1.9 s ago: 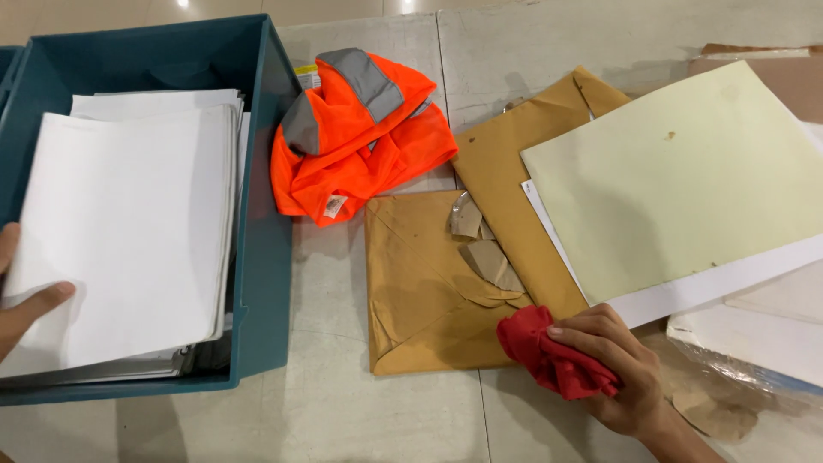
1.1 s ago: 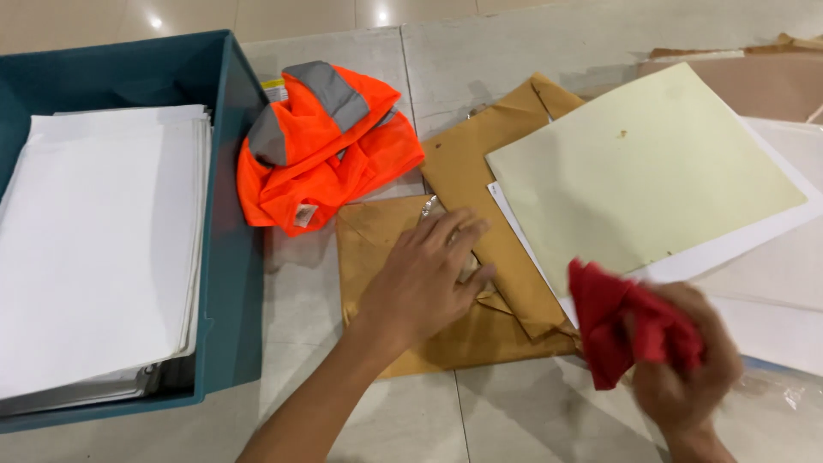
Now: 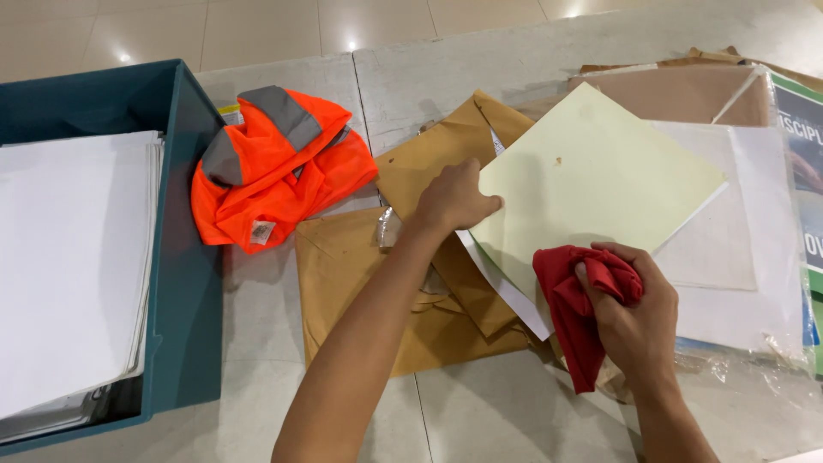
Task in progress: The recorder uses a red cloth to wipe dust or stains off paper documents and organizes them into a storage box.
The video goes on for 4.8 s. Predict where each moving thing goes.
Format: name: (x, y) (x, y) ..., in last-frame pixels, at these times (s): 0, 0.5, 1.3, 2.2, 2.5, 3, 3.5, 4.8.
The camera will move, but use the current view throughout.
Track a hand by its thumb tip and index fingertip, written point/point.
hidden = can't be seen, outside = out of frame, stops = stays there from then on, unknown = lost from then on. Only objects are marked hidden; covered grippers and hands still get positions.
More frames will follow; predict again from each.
red cloth: (579, 302) (596, 314) (537, 369) (553, 353) (588, 340) (458, 314) (429, 337) (293, 301)
stapled document with pale green back sheet: (592, 199) (475, 273) (412, 288) (433, 289) (385, 321) (373, 331) (365, 330) (390, 330)
left hand: (499, 202)/(474, 179) (385, 266)/(404, 224) (337, 297)/(331, 278) (322, 312)/(315, 286) (311, 316)/(303, 293) (320, 331)/(301, 312) (298, 318)/(296, 323) (295, 329)/(286, 306)
right hand: (582, 268)/(595, 248) (597, 284)/(635, 237) (539, 350)/(553, 262) (560, 324)/(563, 281) (589, 328)/(598, 260) (472, 352)/(445, 303) (450, 375)/(417, 320) (315, 334)/(278, 284)

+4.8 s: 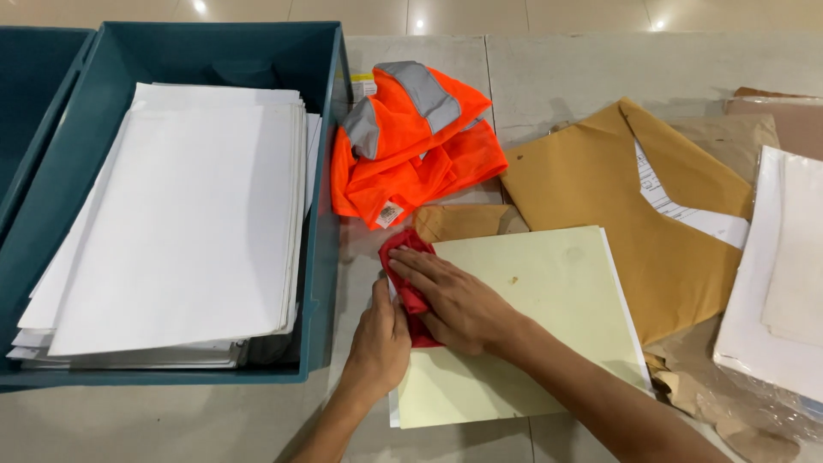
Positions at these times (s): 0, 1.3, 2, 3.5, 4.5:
red cloth: (409, 280) (419, 288) (495, 302) (547, 338) (568, 295)
left hand: (397, 307)/(387, 283) (394, 294)/(395, 293) (392, 293)/(399, 289) (410, 302)/(407, 293) (424, 307)/(416, 282)
right hand: (427, 316)/(397, 261) (430, 316)/(414, 261) (497, 333)/(494, 279) (554, 387)/(524, 326) (573, 318)/(567, 265)

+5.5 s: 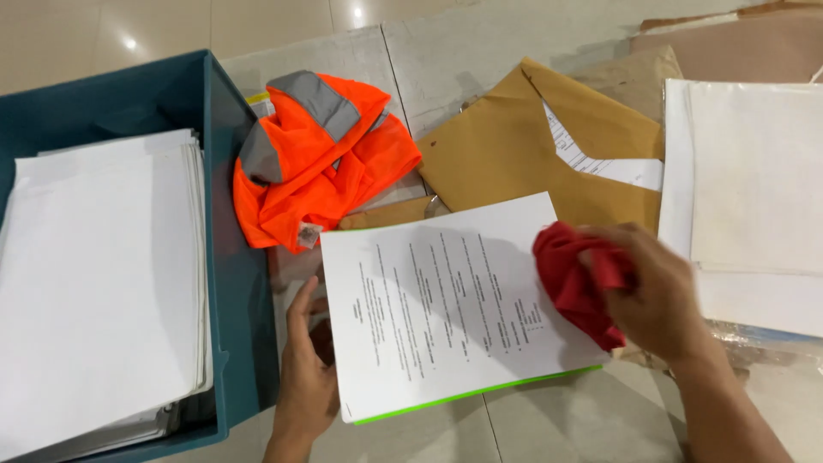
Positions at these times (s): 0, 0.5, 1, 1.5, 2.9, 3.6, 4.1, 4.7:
red cloth: (579, 277) (537, 276) (472, 260) (355, 285) (353, 284) (501, 231) (400, 327) (483, 306)
left hand: (365, 336)/(322, 280) (365, 340)/(354, 314) (376, 349)/(351, 311) (383, 353)/(350, 310) (377, 359)/(344, 304) (380, 350)/(349, 312) (351, 324)/(352, 317) (354, 330)/(351, 312)
right hand: (600, 260)/(594, 231) (548, 307)/(526, 248) (472, 297)/(470, 228) (369, 324)/(340, 266) (364, 326)/(333, 268) (490, 267)/(483, 212) (416, 368)/(390, 297) (485, 343)/(457, 288)

